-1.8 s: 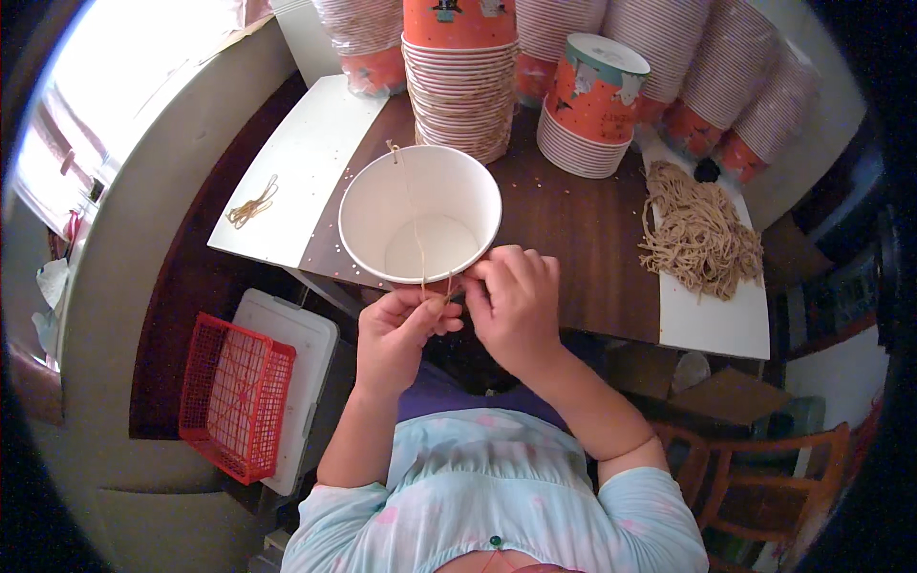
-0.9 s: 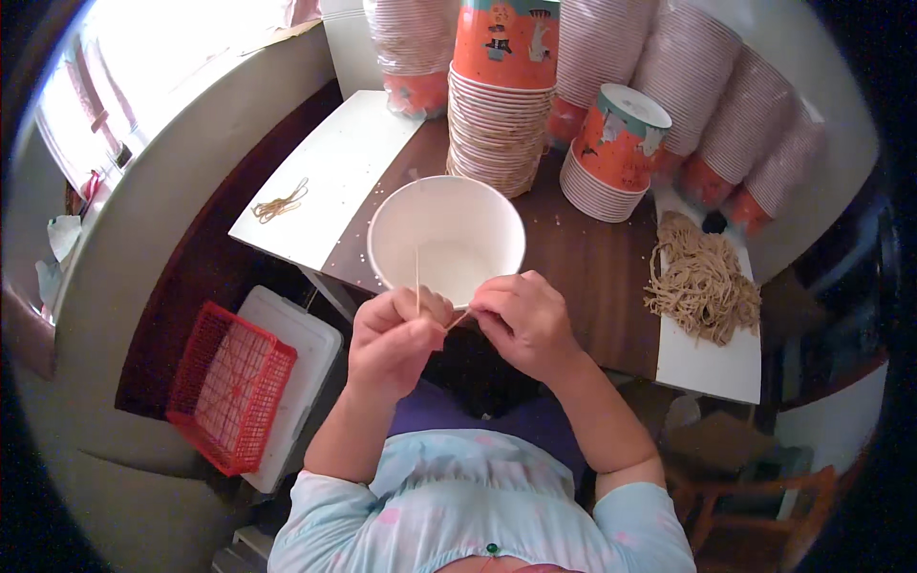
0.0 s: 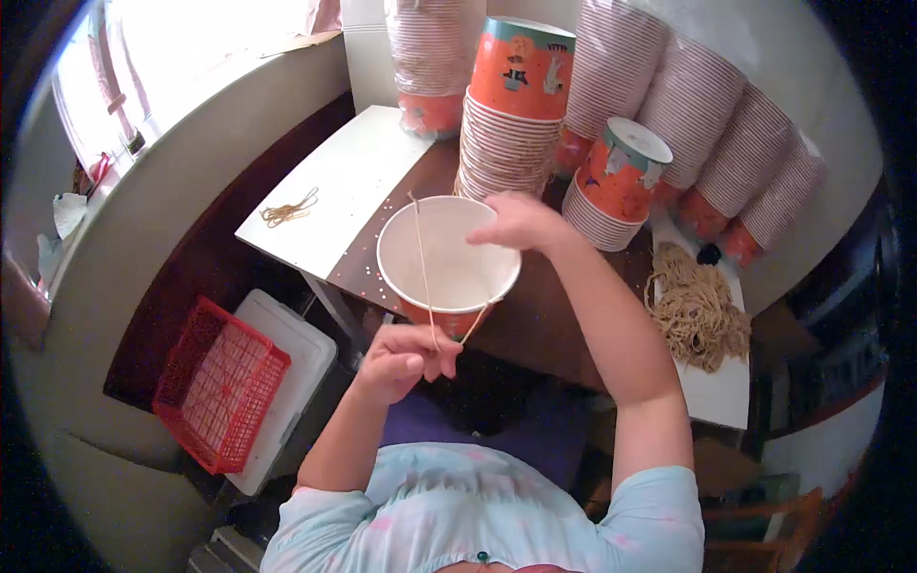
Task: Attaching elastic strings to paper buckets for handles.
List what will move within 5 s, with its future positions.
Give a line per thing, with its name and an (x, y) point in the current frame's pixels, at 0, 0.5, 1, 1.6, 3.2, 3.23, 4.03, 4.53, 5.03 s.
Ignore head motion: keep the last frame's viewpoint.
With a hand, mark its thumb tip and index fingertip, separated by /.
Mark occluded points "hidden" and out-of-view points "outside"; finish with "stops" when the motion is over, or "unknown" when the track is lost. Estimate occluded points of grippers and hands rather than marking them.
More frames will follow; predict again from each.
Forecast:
orange paper bucket: (447, 262) (449, 207) (495, 12) (528, 31) (524, 67) stops
orange paper bucket: (622, 169) (622, 169) (622, 169) (622, 169) (639, 143) (646, 137) (551, 271) (536, 286) (551, 282)
tan elastic string: (433, 327) (488, 351) hidden hidden hidden hidden hidden hidden hidden
tan elastic string: hidden hidden hidden hidden hidden hidden hidden (666, 315) (700, 259)
left hand: (410, 364)/(450, 348) (348, 223)/(389, 205) (472, 74)/outside (532, 44)/(482, 14) (620, 227)/(576, 171) (622, 225)/(578, 169) (491, 250)/(511, 238) (488, 252)/(495, 243) (525, 211)/(528, 188)
right hand: (478, 234)/(491, 212) (535, 242)/(540, 165) (545, 29)/outside (557, 31)/(556, 29) (645, 119)/(654, 112) (650, 113)/(659, 107) (647, 322)/(648, 323) (670, 320)/(673, 316) (711, 230)/(710, 238)

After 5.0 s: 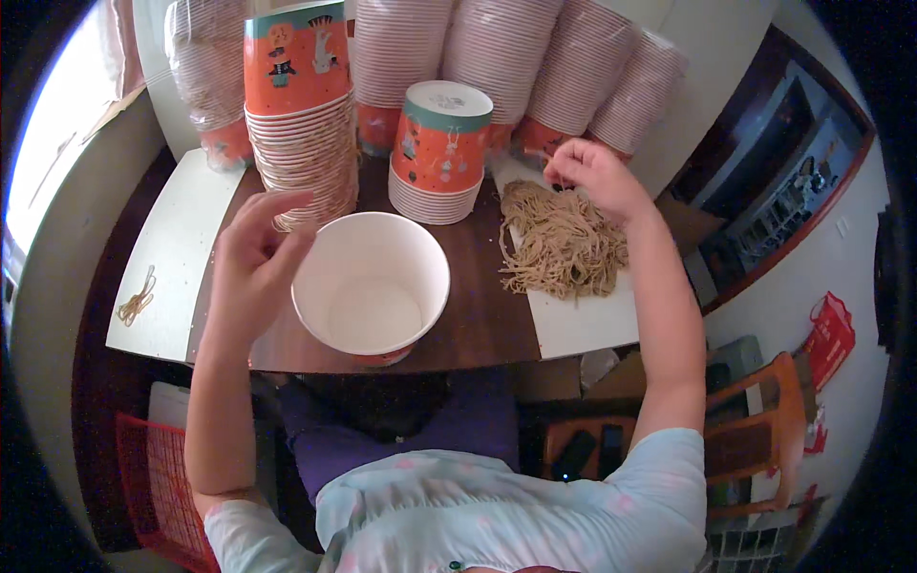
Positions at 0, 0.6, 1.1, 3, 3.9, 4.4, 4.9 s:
orange paper bucket: (371, 288) (371, 288) (371, 288) (371, 288) (377, 314) stops
tan elastic string: (549, 193) (403, 237) (392, 310) (482, 326) (471, 320) (448, 262) (437, 262)
left hand: (309, 228)/(309, 199) (361, 225)/(383, 263) (357, 320)/(360, 323) (306, 302)/(292, 283) (299, 292)/(303, 293) (299, 286)/(307, 280) (303, 288)/(309, 279)
right hand: (552, 159)/(553, 167) (430, 230)/(436, 225) (383, 337)/(361, 262) (409, 233)/(417, 228) (402, 244)/(405, 239) (337, 281)/(343, 282) (336, 281)/(342, 285)

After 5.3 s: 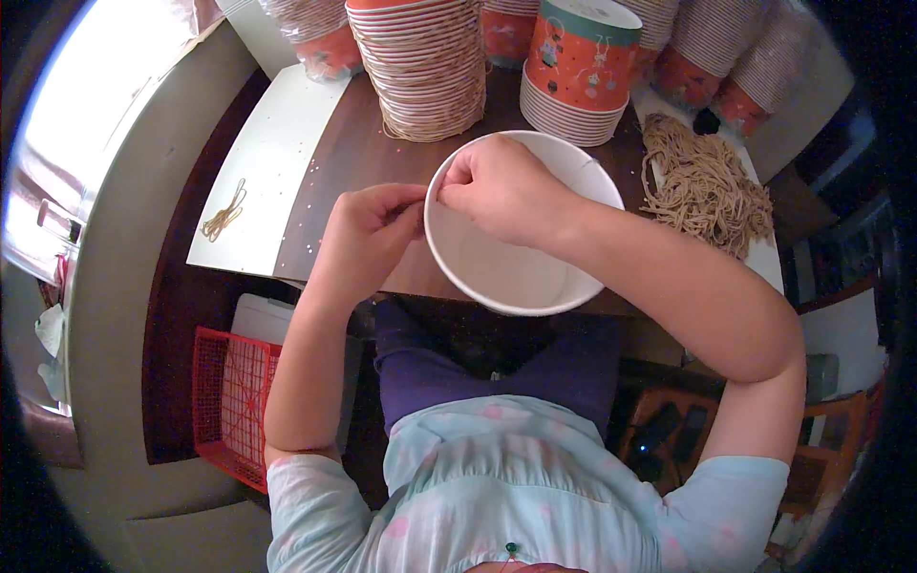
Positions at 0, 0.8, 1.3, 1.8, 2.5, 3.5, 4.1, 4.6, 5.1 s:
orange paper bucket: (521, 229) (509, 165) (459, 166) stops
tan elastic string: (437, 202) (494, 237) (478, 254) (474, 257) (467, 255) (457, 243) (452, 250) (449, 250) (455, 245)
left hand: (426, 202)/(433, 191) (425, 239)/(439, 252) (469, 281)/(471, 281) (469, 282)/(456, 249) (469, 254)/(465, 249) (441, 261)/(441, 262) (437, 262)/(445, 256) (448, 273)/(431, 252) (445, 270)/(440, 259)
right hand: (450, 191)/(460, 200) (512, 267)/(511, 254) (492, 287)/(503, 278) (483, 272)/(484, 266) (489, 250)/(487, 238) (460, 244)/(445, 248) (465, 241)/(450, 245) stops

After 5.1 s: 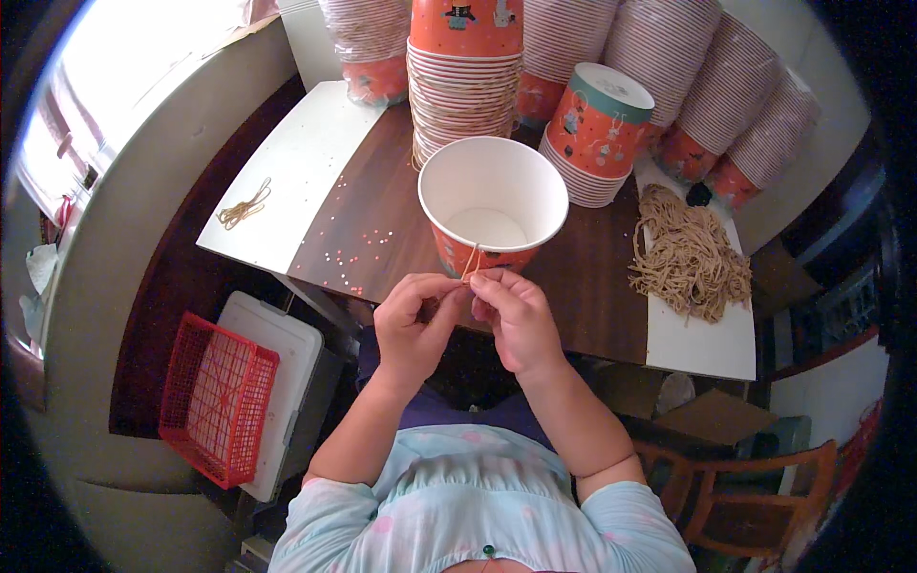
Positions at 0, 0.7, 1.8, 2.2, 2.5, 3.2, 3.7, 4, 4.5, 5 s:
orange paper bucket: (491, 205) (491, 205) (491, 205) (491, 205) (481, 213) (567, 247) (554, 239) stops
tan elastic string: (468, 274) (469, 275) (470, 274) (471, 300) (514, 326) (528, 337) (515, 323) (561, 330) (542, 353) (608, 312)
left hand: (457, 294)/(454, 284) (449, 296)/(448, 287) (450, 307)/(458, 305) (460, 334)/(463, 330) (497, 399)/(503, 398) (444, 384)/(459, 379) (461, 324)/(485, 347) (476, 359)/(491, 357) (504, 377)/(508, 384) (507, 359)/(512, 376)
right hand: (479, 276)/(468, 278) (491, 274)/(479, 272) (500, 273)/(511, 255) (477, 288)/(473, 281) (516, 263)/(518, 253) (642, 280)/(641, 260) (538, 317)/(538, 313) (567, 325)/(573, 327) (569, 346)/(575, 325) (520, 365)/(513, 345)

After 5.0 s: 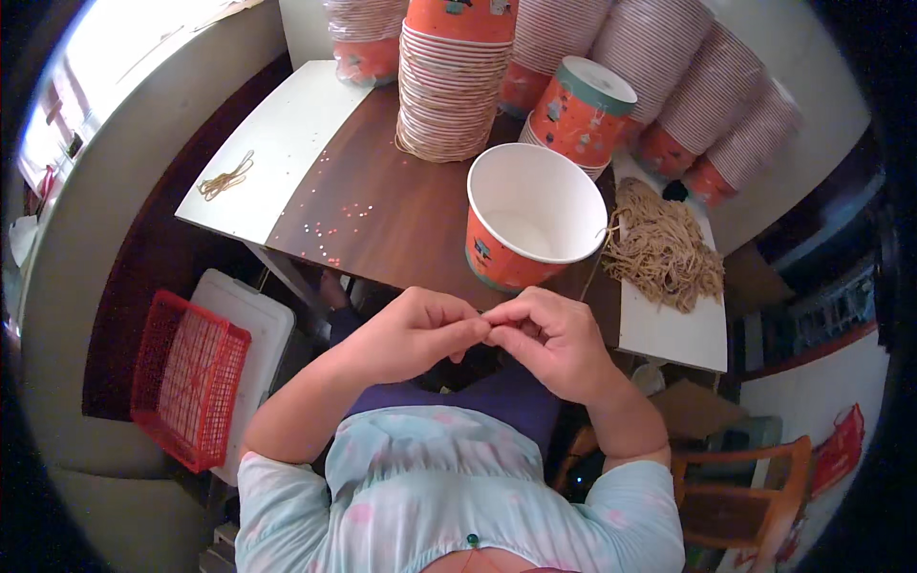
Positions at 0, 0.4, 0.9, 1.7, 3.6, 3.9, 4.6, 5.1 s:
orange paper bucket: (533, 216) (533, 216) (533, 216) (495, 246) (515, 252) stops
tan elastic string: (585, 284) (554, 280) (571, 274) (529, 325) (588, 295) (587, 301) (573, 214) (573, 213)
left hand: (484, 328)/(488, 346) (479, 320)/(490, 340) (486, 332)/(482, 330) (459, 184)/(471, 180) (473, 157)/(451, 144) (453, 187)/(460, 196) stops
right hand: (497, 334)/(491, 313) (504, 322)/(505, 315) (515, 335)/(517, 325) (550, 222)/(553, 219) (538, 191)/(545, 186) (491, 207)/(496, 208) (477, 196)/(483, 202) (474, 194)/(477, 203)

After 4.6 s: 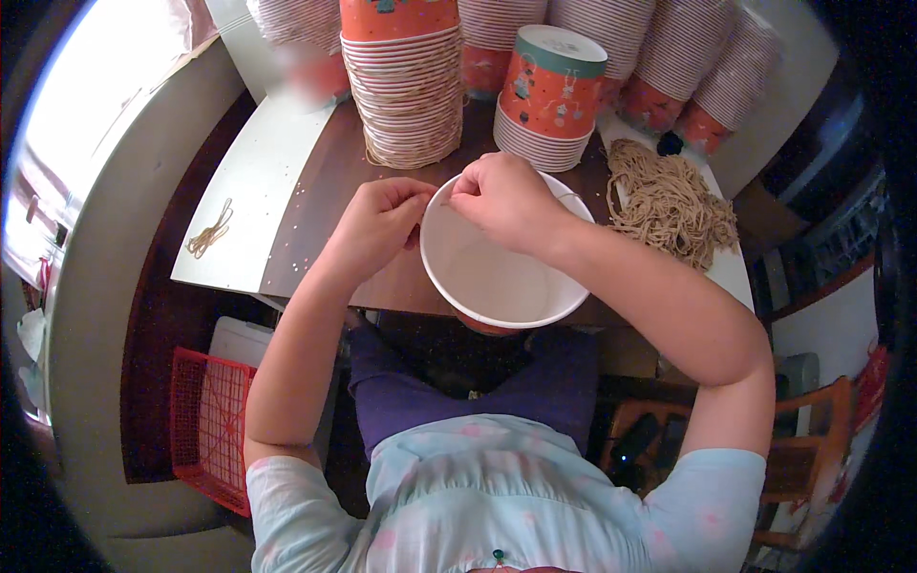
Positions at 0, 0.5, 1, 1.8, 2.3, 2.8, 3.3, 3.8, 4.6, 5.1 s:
orange paper bucket: (506, 252) (505, 251) (502, 212) (489, 225) (490, 227) (480, 226) (500, 216) (426, 203) (393, 210) (393, 210)
tan elastic string: (565, 196) (565, 196) (438, 212) (444, 244) (433, 233) (446, 282) (451, 281) (434, 265) (425, 261) (422, 263)
left hand: (429, 194)/(443, 201) (432, 201)/(443, 201) (431, 215)/(426, 227) (440, 248)/(443, 234) (434, 261)/(433, 250) (421, 279)/(417, 275) (446, 288)/(437, 282) (449, 280)/(436, 280) (426, 285)/(418, 279) (422, 285)/(412, 277)
right hand: (458, 199)/(466, 204) (454, 198)/(460, 207) (445, 210)/(449, 209) (461, 248)/(465, 231) (472, 248)/(471, 232) (467, 287)/(477, 280) (472, 303)/(479, 305) (464, 277)/(463, 270) (447, 266)/(439, 273) (452, 267)/(439, 275)

